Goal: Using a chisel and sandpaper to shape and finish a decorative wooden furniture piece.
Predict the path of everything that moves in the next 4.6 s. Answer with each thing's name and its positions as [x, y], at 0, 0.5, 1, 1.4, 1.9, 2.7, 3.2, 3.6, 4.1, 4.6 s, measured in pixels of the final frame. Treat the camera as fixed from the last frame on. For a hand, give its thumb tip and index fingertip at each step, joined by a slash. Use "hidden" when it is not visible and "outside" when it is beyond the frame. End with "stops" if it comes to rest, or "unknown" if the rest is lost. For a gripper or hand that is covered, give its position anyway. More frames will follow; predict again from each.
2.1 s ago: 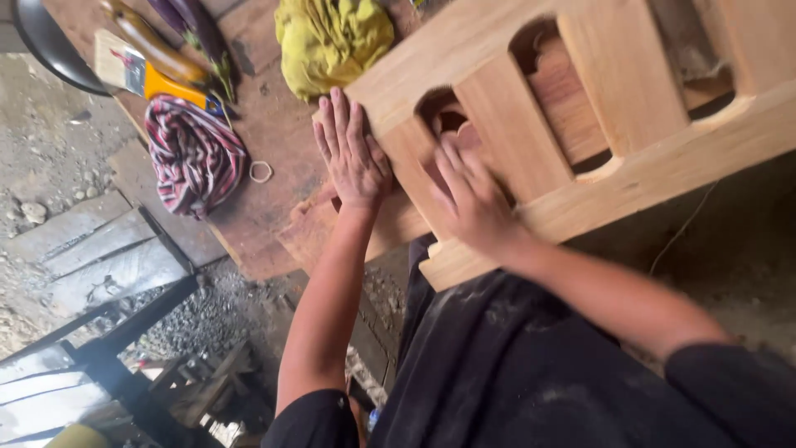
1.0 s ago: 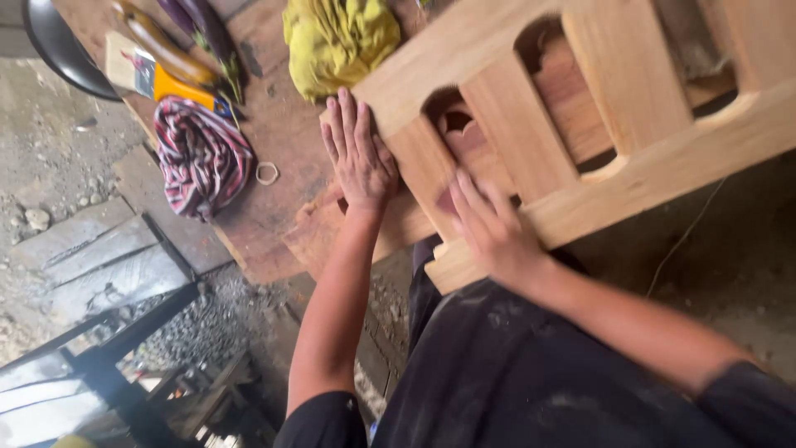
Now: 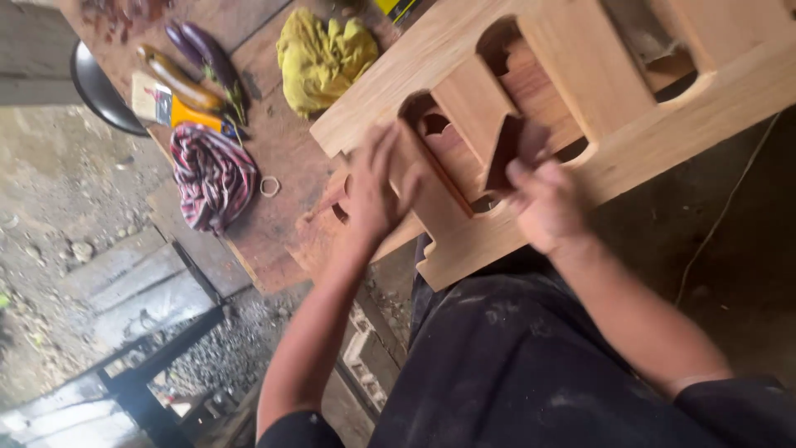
reddish-brown sandpaper piece: [512, 152] [464, 204] [456, 209] [439, 192] [462, 216] [429, 161] [457, 203] [466, 196] [438, 181] [425, 152]
slotted light wooden panel: [566, 106] [576, 124] [575, 132] [572, 137] [569, 131] [568, 140] [580, 131] [576, 92] [559, 78] [543, 78]
left hand: [416, 158]/[405, 124] [447, 221]/[469, 203] [440, 225]/[467, 207] [415, 188]/[436, 158] [426, 179]/[444, 170] [414, 197]/[441, 167] [410, 190]/[451, 160] [453, 203]/[465, 190] [331, 128]/[307, 111] [333, 127]/[315, 112]
right hand: [514, 162]/[513, 133] [570, 156]/[588, 147] [560, 159]/[572, 160] [564, 163]/[573, 163] [560, 163]/[574, 165] [562, 165]/[573, 165] [567, 164]/[575, 164] [493, 219]/[505, 182] [414, 182]/[405, 165] [406, 153]/[398, 135]

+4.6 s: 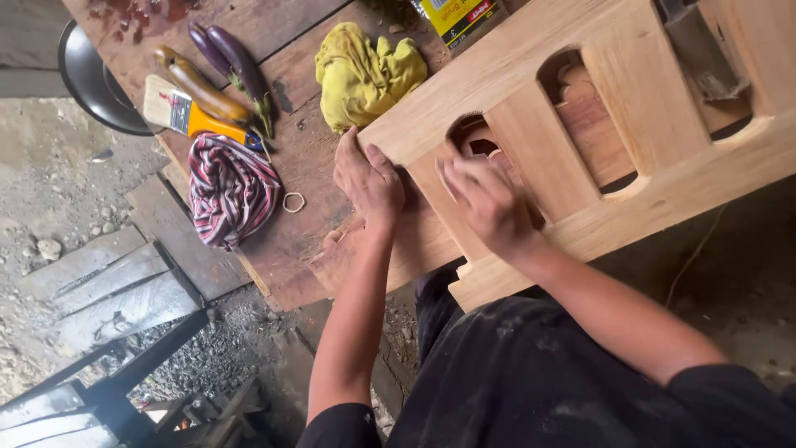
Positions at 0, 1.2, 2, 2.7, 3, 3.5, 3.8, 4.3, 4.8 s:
reddish-brown sandpaper piece: [458, 172] [476, 229] [597, 162] stops
wooden-handled chisel: [694, 44] [694, 44] [678, 75] [485, 177] [484, 181] [487, 168] [493, 180] [638, 170] [792, 98]
slotted light wooden panel: [609, 118] [621, 140] [656, 119] [595, 107] [595, 107] [595, 107] [595, 107] [635, 113] [754, 103]
left hand: [369, 144]/[348, 125] [378, 142]/[358, 123] [523, 249]/[522, 236] [474, 168]/[496, 165] [471, 174]/[492, 175] [478, 165]/[501, 165] [482, 174]/[504, 175] [487, 215]/[423, 194] [511, 226]/[461, 204]
right hand: [455, 180]/[449, 162] [477, 231]/[468, 224] [663, 110]/[676, 60] [487, 199]/[473, 158] [492, 201]/[483, 165] [483, 176]/[473, 147] [506, 189]/[500, 176] [642, 202]/[621, 183] [772, 141]/outside

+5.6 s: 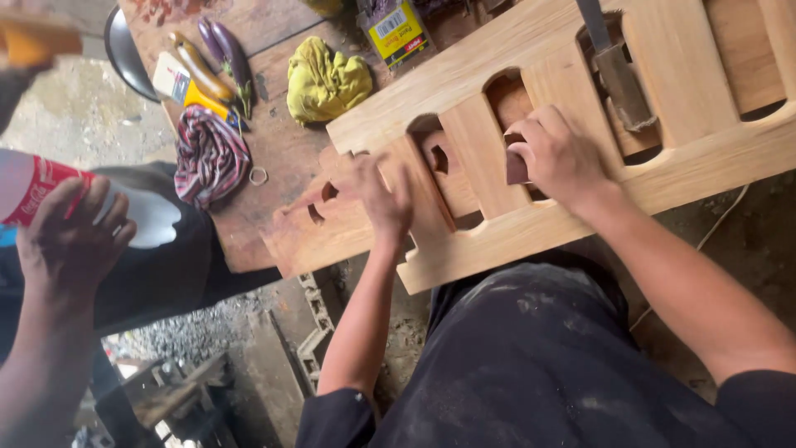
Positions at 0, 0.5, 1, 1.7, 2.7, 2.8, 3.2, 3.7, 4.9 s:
reddish-brown sandpaper piece: [517, 159] [421, 142] [401, 168] [414, 187] [420, 176] [409, 146] [411, 167] [414, 166] [464, 232]
slotted light wooden panel: [585, 118] [585, 118] [526, 136] [527, 122] [522, 125] [525, 121] [521, 118] [526, 114] [536, 128]
left hand: [405, 166]/[388, 156] [361, 136]/[364, 138] [336, 100]/[336, 94] [339, 93]/[337, 86] [341, 98]/[339, 90] [343, 102]/[341, 93] [338, 93]/[337, 87] [338, 90]/[337, 82] [343, 97]/[334, 80]
right hand: [505, 160]/[513, 137] [421, 161]/[417, 140] [396, 167]/[391, 145] [402, 181]/[392, 164] [407, 175]/[401, 162] [398, 155]/[391, 144] [390, 163]/[391, 150] [397, 164]/[397, 153] [455, 234]/[444, 219]

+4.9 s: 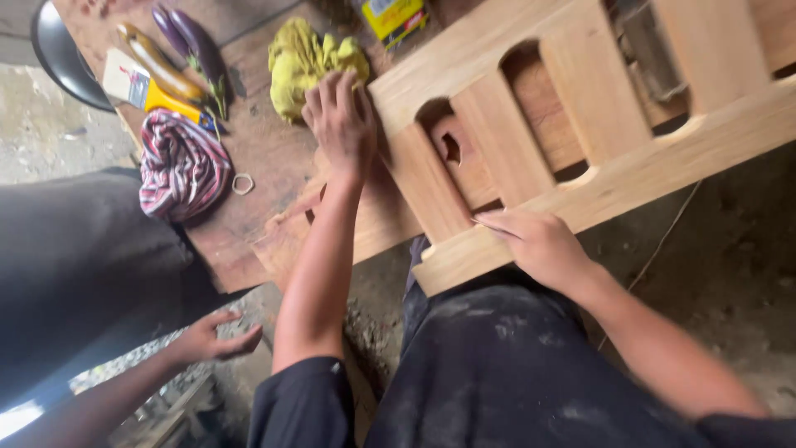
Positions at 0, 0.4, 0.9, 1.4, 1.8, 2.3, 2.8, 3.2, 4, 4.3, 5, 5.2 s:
reddish-brown sandpaper piece: [495, 228] [652, 230] [505, 204] [423, 109] [430, 162] [412, 158] [402, 121] [400, 129] [438, 214] [393, 131] [598, 189] [698, 198]
slotted light wooden panel: [591, 106] [612, 62] [612, 62] [538, 75] [556, 63] [562, 63] [562, 75] [557, 82] [545, 86] [553, 80] [663, 48] [663, 48]
left hand: [361, 89]/[353, 71] [419, 177]/[452, 146] [500, 227]/[499, 176] [400, 177]/[427, 153] [403, 177]/[427, 171] [379, 150]/[419, 138] [356, 134]/[404, 100] [379, 122]/[403, 99] [364, 148]/[393, 126] [375, 156]/[371, 168] [589, 210]/[597, 185] [562, 211]/[526, 187]
right hand: [495, 229]/[483, 214] [653, 226]/[654, 206] [514, 208]/[507, 198] [558, 92]/[572, 82] [555, 92]/[564, 87] [559, 88]/[568, 84] [556, 92]/[566, 88] [558, 94]/[564, 90] [549, 96]/[557, 95] [550, 97]/[557, 93] [605, 193]/[603, 172] [705, 199]/[702, 174]

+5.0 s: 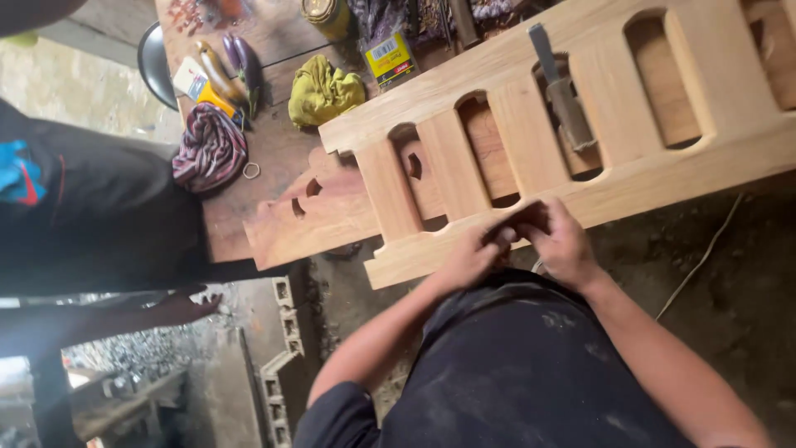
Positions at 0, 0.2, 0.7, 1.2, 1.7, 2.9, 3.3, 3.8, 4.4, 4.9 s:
reddish-brown sandpaper piece: [517, 221] [597, 243] [713, 135] [635, 132] [632, 136] [407, 153] [406, 164] [405, 178] [403, 195] [416, 209]
slotted light wooden panel: [585, 124] [585, 124] [611, 116] [583, 125] [593, 120] [666, 93] [631, 96] [514, 136] [505, 153] [503, 151]
left hand: [509, 237]/[519, 220] [490, 236]/[464, 212] [395, 146]/[356, 151] [414, 205]/[368, 208] [416, 194]/[374, 198] [361, 186]/[356, 185] [357, 179]/[357, 182] [343, 190]/[342, 191] stops
right hand: [521, 225]/[522, 208] [602, 245]/[601, 224] [731, 112]/[740, 91] [641, 110]/[640, 91] [631, 121]/[641, 100] [423, 165]/[416, 160] [434, 196]/[423, 178] [412, 176]/[393, 171] [410, 194]/[403, 193] [418, 216]/[403, 218]

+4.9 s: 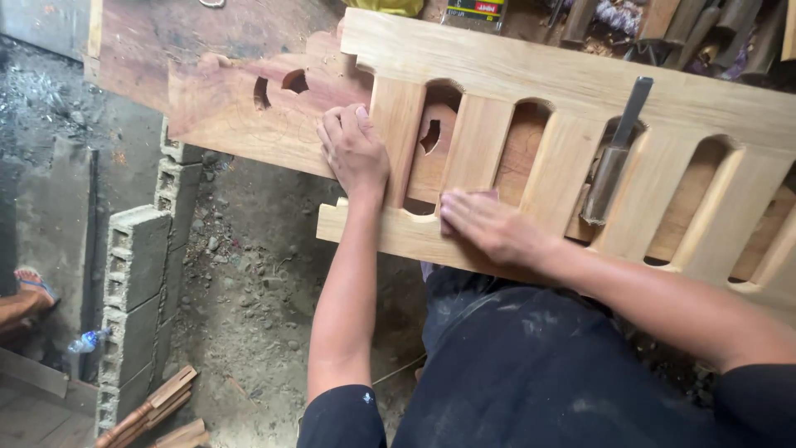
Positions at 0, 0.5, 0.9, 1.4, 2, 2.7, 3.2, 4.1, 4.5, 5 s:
reddish-brown sandpaper piece: [465, 207] [499, 142] [498, 199] [518, 156] [492, 191] [503, 111] [498, 169] [497, 154] [488, 193] [576, 181]
slotted light wooden panel: [566, 168] [601, 173] [617, 175] [715, 200] [602, 157] [599, 157] [591, 150] [596, 145] [598, 157] [749, 177]
left hand: [363, 109]/[362, 107] [380, 106]/[367, 96] [410, 54]/[367, 23] [429, 41]/[390, 12] [422, 44]/[377, 9] [422, 58]/[384, 17] [421, 54]/[383, 13] [400, 52]/[383, 20] [395, 50]/[384, 25] [517, 150]/[528, 126]
right hand: [463, 216]/[443, 208] [482, 160]/[474, 134] [482, 192]/[480, 171] [490, 175]/[498, 149] [473, 184]/[479, 160] [488, 121]/[487, 93] [480, 178]/[474, 158] [482, 160]/[481, 133] [480, 199]/[472, 177] [571, 194]/[584, 162]

